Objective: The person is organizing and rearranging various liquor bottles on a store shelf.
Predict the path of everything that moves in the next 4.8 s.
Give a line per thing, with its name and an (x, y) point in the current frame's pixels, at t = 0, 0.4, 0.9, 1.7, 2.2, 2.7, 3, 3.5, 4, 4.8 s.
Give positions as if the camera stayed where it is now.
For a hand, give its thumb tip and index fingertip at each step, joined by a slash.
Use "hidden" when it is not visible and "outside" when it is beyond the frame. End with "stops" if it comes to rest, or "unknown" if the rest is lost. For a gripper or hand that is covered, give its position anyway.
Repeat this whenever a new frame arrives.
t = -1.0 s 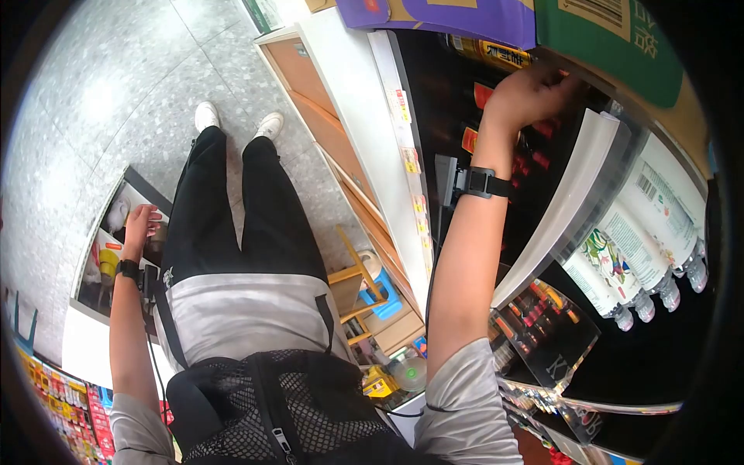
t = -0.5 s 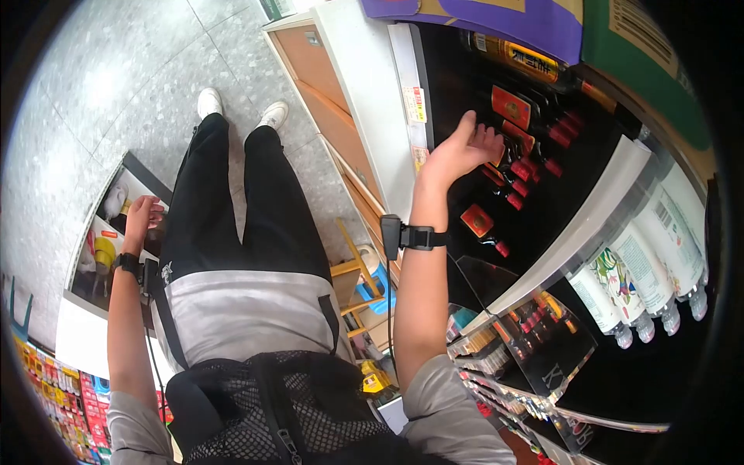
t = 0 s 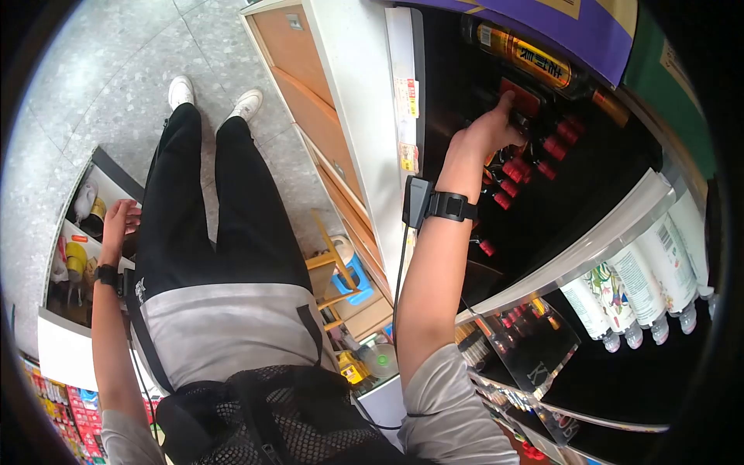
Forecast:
small dark liquor bottle with red label and red cap: (518, 110) (514, 113) (513, 106) (516, 108) (515, 108) (515, 99) (518, 93) (520, 89) stops
right hand: (509, 93)/(526, 116) (506, 94)/(524, 123) (551, 111)/(543, 123) (572, 134)/(565, 110) (567, 127)/(550, 103) (573, 120)/(556, 100) (578, 112)/(562, 88) (545, 108)/(537, 88) (525, 69)/(523, 72) (516, 70)/(529, 81)

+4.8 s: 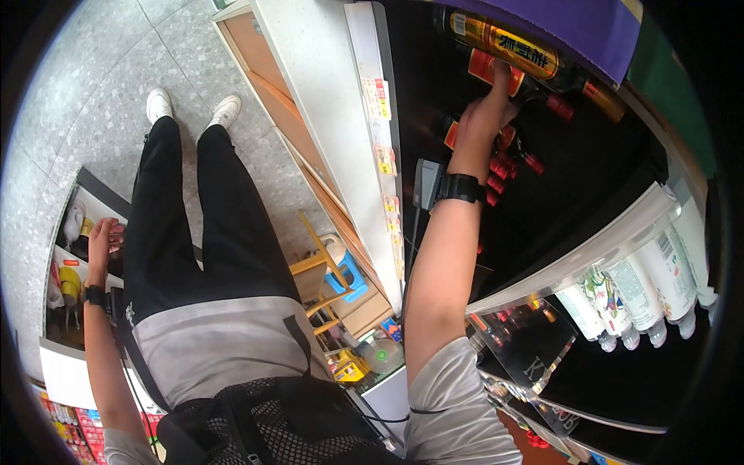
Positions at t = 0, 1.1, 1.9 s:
right hand: (497, 59)/(512, 70) (484, 71)/(513, 64) (501, 75)/(514, 69)

